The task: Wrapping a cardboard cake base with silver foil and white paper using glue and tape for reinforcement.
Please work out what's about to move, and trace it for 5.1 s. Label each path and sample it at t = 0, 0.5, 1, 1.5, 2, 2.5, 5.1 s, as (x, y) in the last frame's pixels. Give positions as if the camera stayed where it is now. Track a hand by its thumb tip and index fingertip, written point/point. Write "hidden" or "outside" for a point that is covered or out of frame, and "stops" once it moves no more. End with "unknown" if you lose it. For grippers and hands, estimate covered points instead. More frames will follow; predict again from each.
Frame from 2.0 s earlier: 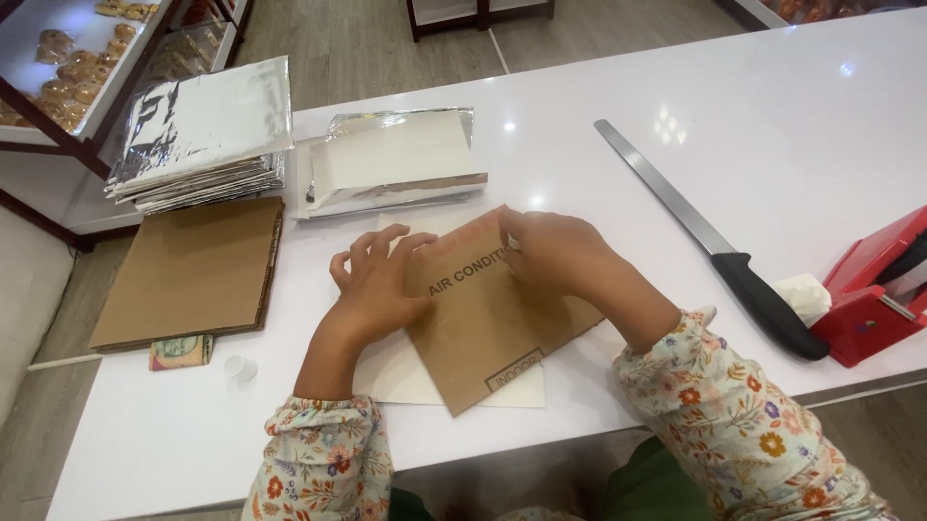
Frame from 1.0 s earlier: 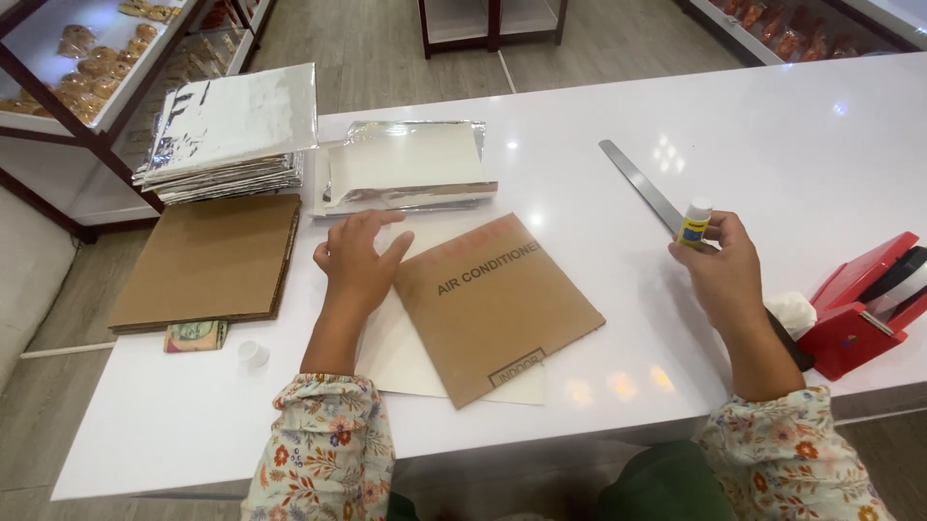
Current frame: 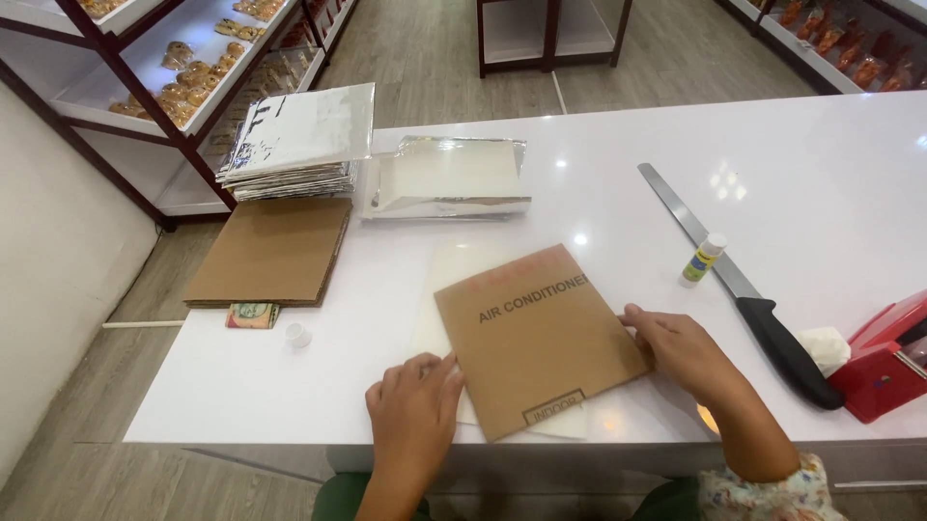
printed brown cardboard square: (540, 340) (578, 341) (557, 269) (536, 331) (537, 312) (667, 338) (738, 374)
white paper sheet: (504, 336) (551, 343) stops
left hand: (454, 370)/(456, 360) (461, 377)/(462, 336) (426, 321)/(426, 287) (388, 335)/(411, 301) (430, 367)/(439, 324) (534, 397)/(517, 389) (589, 429)/(563, 401)
right hand: (629, 306)/(611, 334) (706, 368)/(682, 343) (668, 340)/(664, 311) (634, 302)/(632, 285) (654, 295)/(647, 255) (776, 323)/(813, 244) outside

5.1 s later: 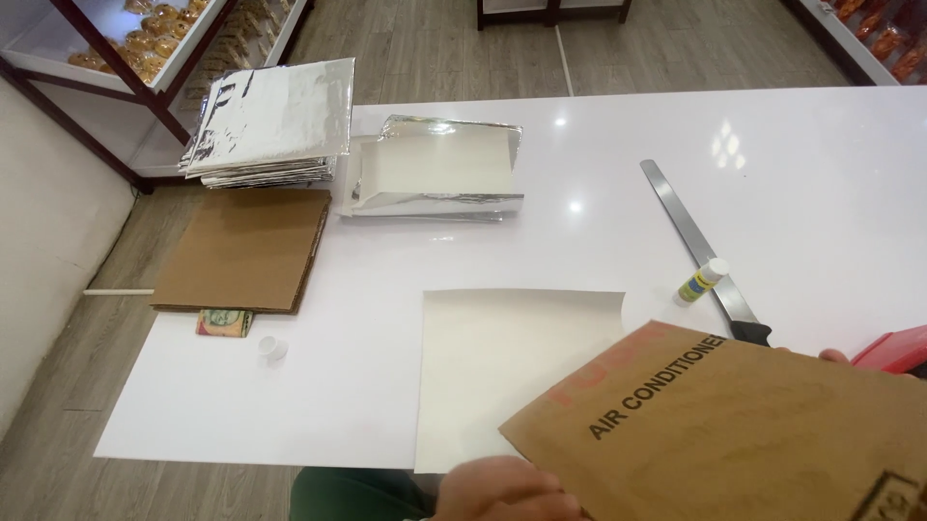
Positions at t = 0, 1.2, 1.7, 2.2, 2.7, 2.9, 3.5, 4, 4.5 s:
printed brown cardboard square: (724, 441) (535, 384) (529, 382) (534, 382) (538, 369) stops
left hand: outside/(540, 481) (430, 376)/(438, 371) (439, 375)/(443, 366) (437, 373)/(441, 367) (439, 371)/(446, 361) (439, 370)/(447, 362) (444, 374)/(451, 363) stops
right hand: outside (622, 344)/(610, 320) (612, 354)/(612, 335) (617, 348)/(611, 326) (611, 326)/(600, 309) (611, 327)/(603, 305) (611, 321)/(604, 303) (613, 325)/(607, 308) (614, 329)/(607, 309)

